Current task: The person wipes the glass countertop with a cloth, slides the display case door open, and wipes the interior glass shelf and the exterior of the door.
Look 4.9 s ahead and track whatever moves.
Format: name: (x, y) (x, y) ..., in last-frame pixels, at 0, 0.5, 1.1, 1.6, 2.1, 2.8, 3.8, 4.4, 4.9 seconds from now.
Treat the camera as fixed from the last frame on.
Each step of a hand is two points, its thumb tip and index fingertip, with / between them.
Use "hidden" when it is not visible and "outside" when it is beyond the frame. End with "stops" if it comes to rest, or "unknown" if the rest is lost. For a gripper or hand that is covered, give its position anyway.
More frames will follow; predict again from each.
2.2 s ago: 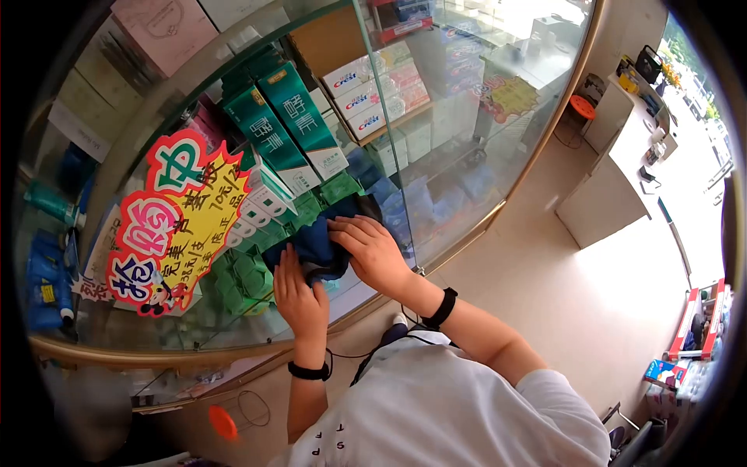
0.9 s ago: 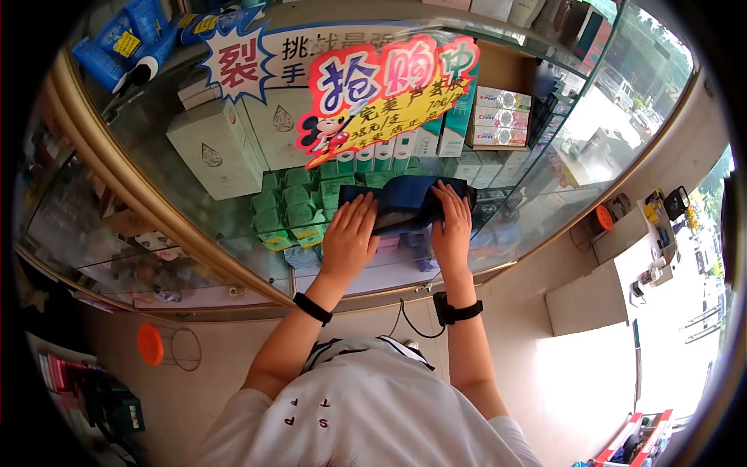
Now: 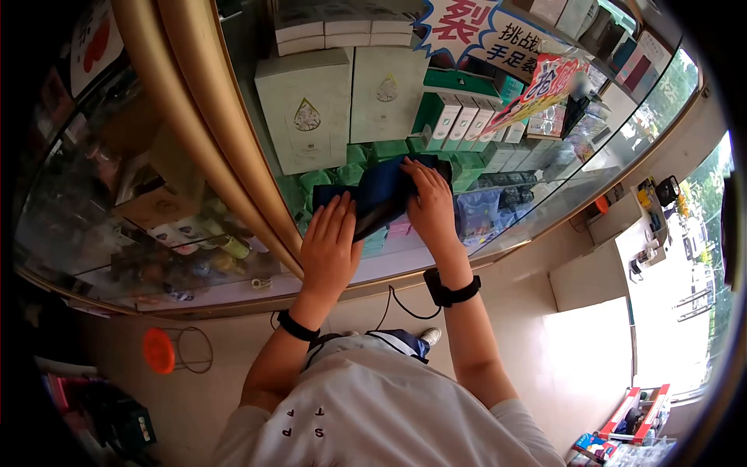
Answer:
dark blue cloth: (381, 194) (371, 199) (423, 191) (352, 217) (306, 231) (379, 196) (465, 177) (477, 173) (435, 186)
left hand: (351, 231)/(354, 201) (354, 235)/(350, 205) (386, 213)/(389, 184) (332, 257)/(333, 224) (285, 279)/(281, 257) (328, 221)/(346, 208) (435, 196)/(433, 173) (450, 198)/(454, 171) (413, 212)/(417, 185)
right hand: (419, 189)/(408, 162) (404, 194)/(388, 171) (468, 205)/(461, 177) (384, 217)/(366, 190) (331, 210)/(308, 182) (427, 200)/(414, 172) (503, 188)/(495, 165) (510, 186)/(505, 163) (473, 205)/(463, 178)

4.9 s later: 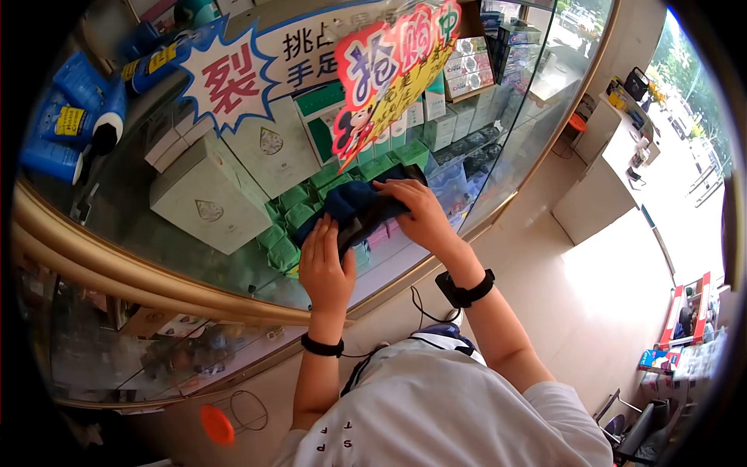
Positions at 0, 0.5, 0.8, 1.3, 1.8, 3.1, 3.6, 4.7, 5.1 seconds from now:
dark blue cloth: (357, 210) (283, 250) (286, 242) (340, 231) (423, 174) (446, 173) (401, 195) (334, 225) (356, 209)
left hand: (346, 244)/(336, 219) (285, 288)/(269, 269) (290, 287)/(272, 267) (313, 270)/(299, 247) (399, 211)/(388, 186) (441, 195)/(439, 161) (386, 223)/(392, 202) (315, 261)/(318, 235) (343, 249)/(343, 222)
right hand: (406, 211)/(383, 189) (312, 227)/(284, 217) (315, 215)/(283, 207) (396, 222)/(372, 203) (465, 176)/(452, 153) (457, 201)/(455, 181) (411, 214)/(400, 198) (333, 226)/(323, 211) (388, 207)/(370, 174)

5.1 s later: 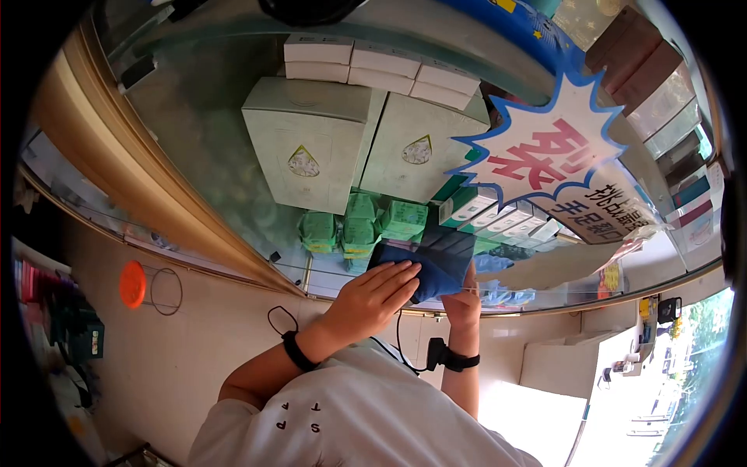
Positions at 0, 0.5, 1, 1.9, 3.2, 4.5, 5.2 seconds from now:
dark blue cloth: (427, 269) (336, 272) (309, 268) (423, 271) (413, 266) (413, 278) (412, 279)
left hand: (390, 295)/(413, 278) (309, 306)/(326, 283) (294, 305)/(302, 283) (393, 290)/(421, 269) (356, 273)/(375, 241) (370, 307)/(381, 273) (379, 304)/(388, 275)
right hand: (451, 288)/(457, 243) (373, 271)/(355, 224) (325, 265)/(303, 225) (441, 284)/(442, 267) (432, 296)/(455, 260) (437, 294)/(439, 266) (429, 290)/(429, 265)

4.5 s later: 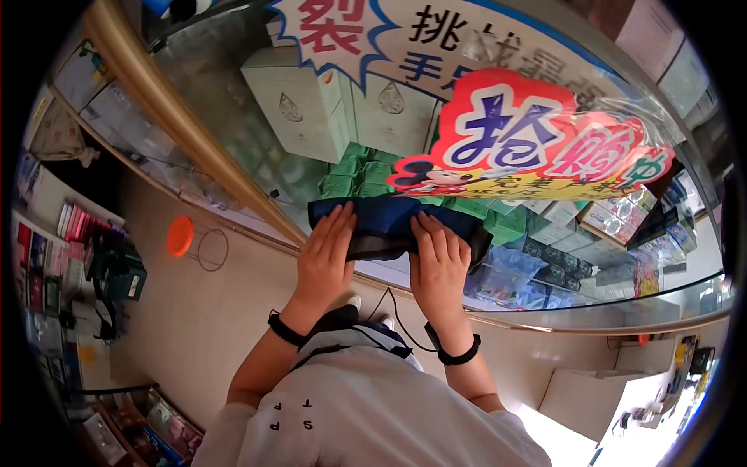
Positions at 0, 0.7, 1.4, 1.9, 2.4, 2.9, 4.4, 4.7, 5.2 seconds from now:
dark blue cloth: (388, 226) (387, 227) (256, 217) (179, 179) (244, 200) (223, 185) (277, 233) (255, 222) (278, 230)
left hand: (344, 250)/(354, 213) (353, 249)/(360, 216) (222, 234)/(227, 219) (167, 174)/(154, 166) (238, 208)/(230, 182) (213, 193)/(215, 156) (266, 247)/(269, 223) (245, 242)/(246, 209) (275, 231)/(268, 208)
right hand: (416, 252)/(413, 216) (407, 246)/(405, 215) (285, 231)/(275, 201) (210, 228)/(192, 187) (262, 227)/(250, 207) (238, 211)/(230, 187) (272, 255)/(298, 223) (254, 231)/(280, 211) (278, 231)/(297, 212)

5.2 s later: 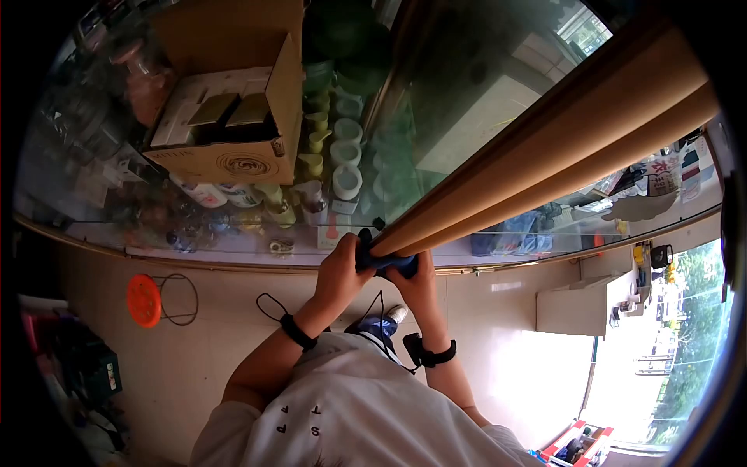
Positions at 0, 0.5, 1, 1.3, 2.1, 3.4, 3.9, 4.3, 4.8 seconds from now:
dark blue cloth: (385, 263) (366, 266) (365, 271) (355, 280) (255, 259) (286, 248) (292, 242) (269, 243) (201, 238)
left hand: (374, 265)/(357, 240) (365, 262)/(351, 250) (350, 266)/(347, 249) (341, 275)/(333, 264) (231, 266)/(223, 261) (281, 273)/(265, 242) (280, 257)/(281, 235) (246, 252)/(253, 236) (188, 252)/(188, 239)
right hand: (389, 264)/(408, 235) (367, 269)/(377, 249) (368, 268)/(383, 246) (360, 281)/(378, 272) (271, 268)/(278, 237) (318, 257)/(310, 244) (317, 248)/(316, 236) (301, 255)/(298, 242) (222, 248)/(215, 230)

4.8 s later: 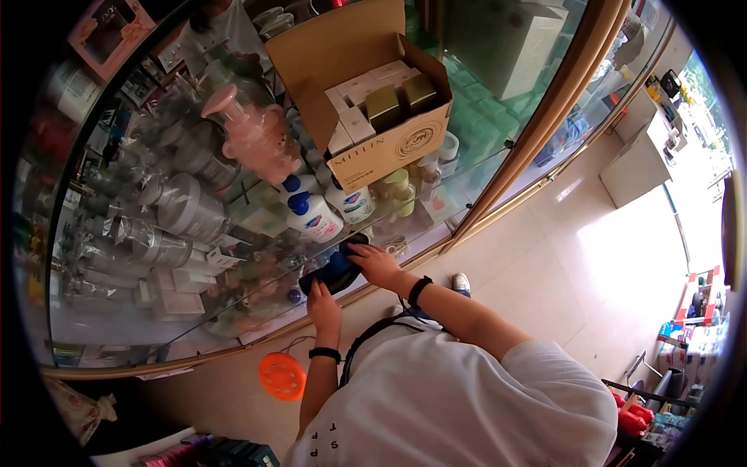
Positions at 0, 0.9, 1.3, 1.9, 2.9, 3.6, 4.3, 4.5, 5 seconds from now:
dark blue cloth: (336, 270) (411, 228) (395, 244) (431, 215) (385, 250) (326, 272) (359, 240) (356, 248) (306, 287)
left hand: (328, 291)/(322, 279) (387, 258)/(390, 240) (374, 265)/(378, 250) (417, 245)/(417, 230) (364, 269)/(367, 259) (319, 301)/(312, 287) (348, 269)/(345, 256) (342, 278)/(341, 263) (294, 306)/(290, 295)
right hand: (363, 264)/(348, 253) (444, 226)/(436, 206) (424, 244)/(412, 229) (454, 204)/(449, 182) (412, 248)/(404, 233) (355, 257)/(340, 246) (389, 232)/(376, 216) (383, 239)/(371, 224) (333, 277)/(317, 268)

